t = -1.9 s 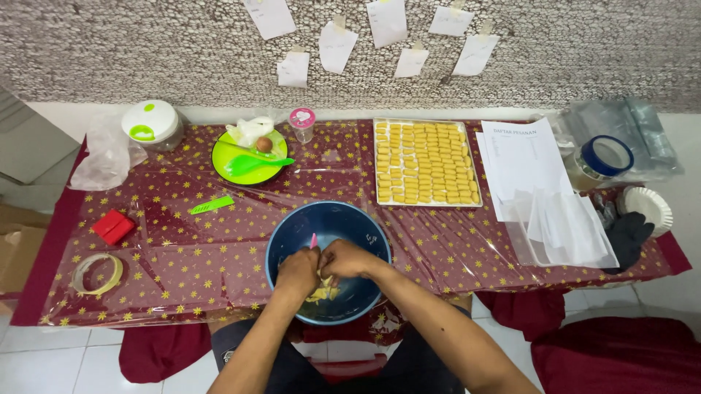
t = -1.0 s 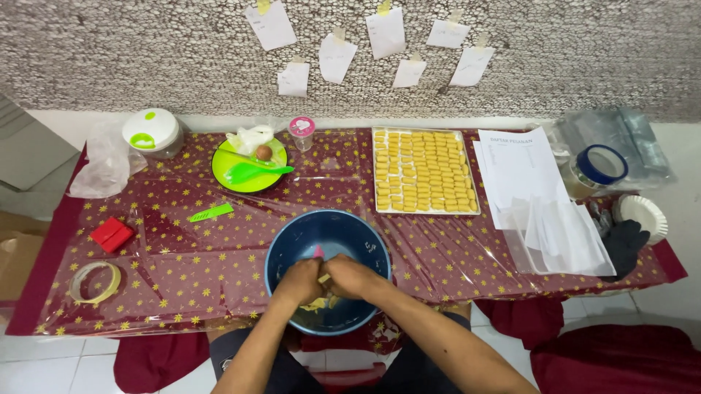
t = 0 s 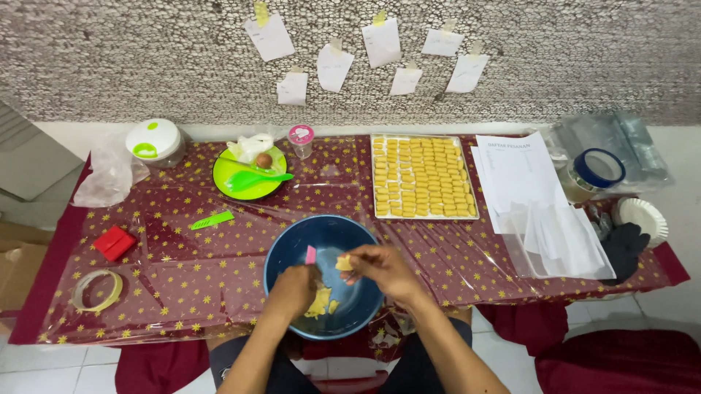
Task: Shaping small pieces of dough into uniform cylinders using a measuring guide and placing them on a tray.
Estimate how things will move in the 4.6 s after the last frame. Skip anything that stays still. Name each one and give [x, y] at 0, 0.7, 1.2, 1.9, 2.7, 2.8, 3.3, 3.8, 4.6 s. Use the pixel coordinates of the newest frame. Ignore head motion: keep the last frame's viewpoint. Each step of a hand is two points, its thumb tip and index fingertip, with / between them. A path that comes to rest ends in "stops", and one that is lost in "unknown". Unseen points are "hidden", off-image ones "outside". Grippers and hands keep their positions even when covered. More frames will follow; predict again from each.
pink plastic measuring guide: [310, 258] [318, 275] [312, 276] [320, 278] [328, 280] [329, 290] [328, 281] stops
small yellow dough piece: [344, 263] [341, 288] [332, 286] [324, 278] [331, 292] [330, 291] [324, 284] [328, 277] [328, 275]
left hand: [316, 284]/[323, 280] [336, 285]/[334, 287] [333, 286]/[332, 285] [317, 274]/[320, 257] [328, 283]/[341, 270] [331, 289]/[345, 277] [329, 285]/[342, 269] [321, 279]/[336, 265] [334, 285]/[336, 260]
right hand: [352, 258]/[343, 256] [332, 295]/[336, 287] [338, 288]/[326, 274] [330, 280]/[321, 272] [330, 293]/[320, 278] [330, 293]/[325, 285] [327, 283]/[325, 260] [327, 283]/[324, 255] [328, 270]/[323, 262]

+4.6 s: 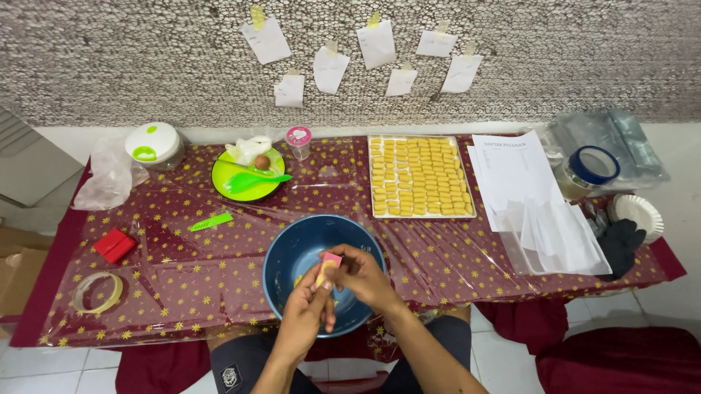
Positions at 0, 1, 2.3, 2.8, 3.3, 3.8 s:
pink plastic measuring guide: [325, 276] [320, 285] [323, 285] [327, 286] [320, 296] [303, 283]
small yellow dough piece: [325, 274] [323, 280] [325, 278] [329, 281] [325, 288] [306, 271]
left hand: [331, 284]/[333, 258] [331, 282]/[333, 266] [318, 277]/[334, 275] [319, 280]/[335, 275] [313, 284]/[328, 291] [287, 271]/[319, 262]
right hand: [325, 269]/[320, 261] [328, 264]/[319, 266] [330, 270]/[322, 268] [336, 267]/[326, 274] stops

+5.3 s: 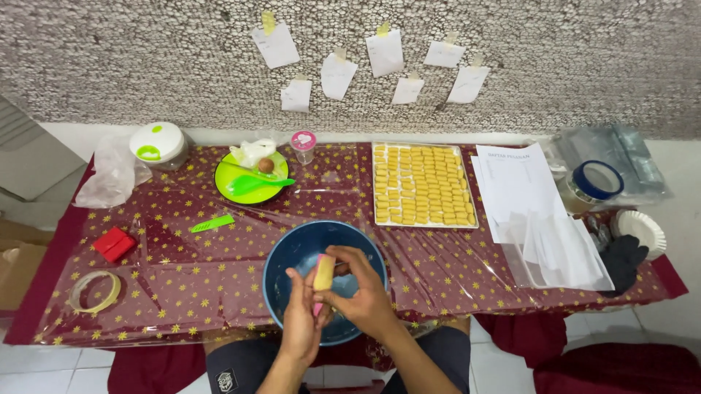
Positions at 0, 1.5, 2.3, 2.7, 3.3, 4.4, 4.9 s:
pink plastic measuring guide: [322, 285] [324, 299] [329, 309] [331, 310] [342, 307] [300, 286] [298, 283]
small yellow dough piece: [323, 274] [333, 277] [341, 292] [343, 292] [346, 292] hidden hidden
left hand: [291, 272]/[327, 258] [298, 279]/[340, 275] [307, 286]/[351, 282] [312, 285]/[348, 283] [339, 294]/[360, 300] [306, 283]/[319, 280] unknown
right hand: [316, 293]/[326, 251] [324, 285]/[323, 266] [328, 277]/[325, 266] [328, 279]/[330, 262] [343, 264]/[338, 267] [388, 180]/[384, 175] [385, 159]/[381, 155]

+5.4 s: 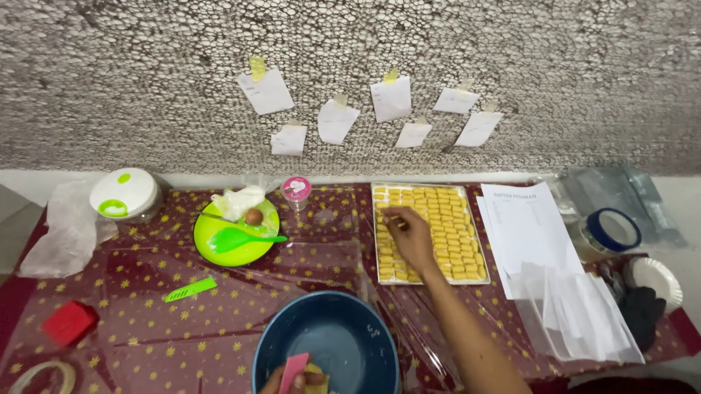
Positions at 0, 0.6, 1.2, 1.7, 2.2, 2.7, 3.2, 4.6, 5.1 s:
pink plastic measuring guide: [292, 374] [267, 356] [315, 342] [312, 338] [321, 343] [321, 344] [321, 360] [311, 366] [372, 386]
large lump of yellow dough: [315, 382] [305, 390] outside outside outside hidden hidden hidden outside
left hand: [295, 372]/[306, 358] [272, 360]/[242, 326] [303, 390]/[316, 366] [306, 379]/[311, 368] [318, 383]/[323, 371] [326, 387]/[320, 370] [356, 380]/[354, 345] [291, 376]/[310, 326] [269, 372]/[317, 330]
right hand: [386, 223]/[382, 215] outside/[316, 367] outside/[323, 383] outside outside/[327, 390] outside [379, 363]/[380, 347] outside outside

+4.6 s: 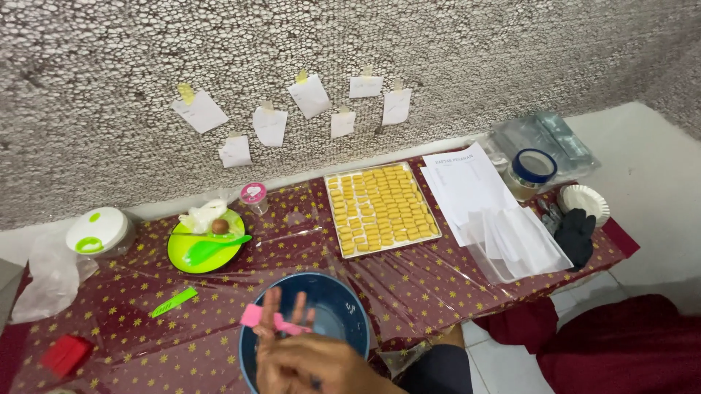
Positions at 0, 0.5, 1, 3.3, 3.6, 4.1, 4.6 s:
pink plastic measuring guide: [274, 322] [332, 329] [313, 319] [302, 315] [300, 309] [307, 311] [340, 321]
left hand: [255, 329]/[270, 293] [242, 338]/[274, 291] [258, 382]/[291, 320] [260, 330]/[299, 291] [263, 331]/[294, 302] [271, 351]/[295, 336] [279, 326]/[302, 296]
right hand: [278, 376]/[264, 357] [290, 392]/[241, 320] outside/[232, 348] outside/[234, 365] outside/[230, 362] outside/[224, 372] outside/[242, 323]

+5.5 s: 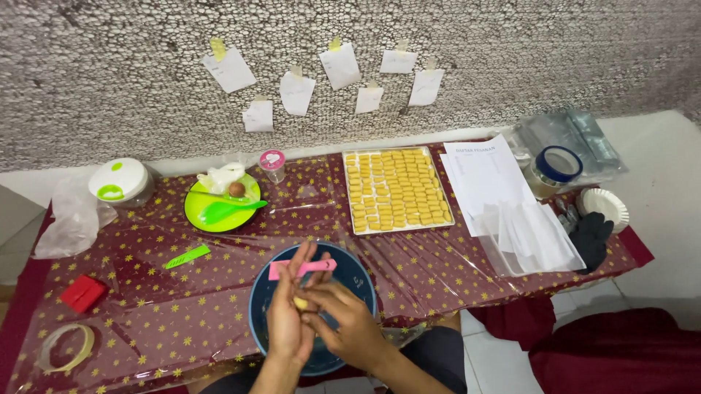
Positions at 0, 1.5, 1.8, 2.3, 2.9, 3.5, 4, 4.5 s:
pink plastic measuring guide: [302, 268] [327, 304] [325, 305] [321, 302] [316, 309] [315, 310] [314, 314] [316, 323]
small yellow dough piece: [301, 303] [323, 308] [321, 311] [320, 302] [321, 303] [317, 309] [317, 308] [319, 316]
left hand: [282, 268]/[308, 245] [329, 317]/[333, 305] [325, 318]/[327, 306] [320, 313]/[315, 296] [321, 315]/[319, 299] [316, 312]/[311, 297] [320, 313]/[319, 300] [321, 322]/[320, 315]
right hand: [304, 316]/[298, 294] [326, 311]/[320, 287] [323, 303]/[318, 294] [323, 314]/[313, 280] [324, 299]/[313, 280] [315, 294]/[315, 299] [318, 294]/[315, 300] [320, 299]/[316, 305]

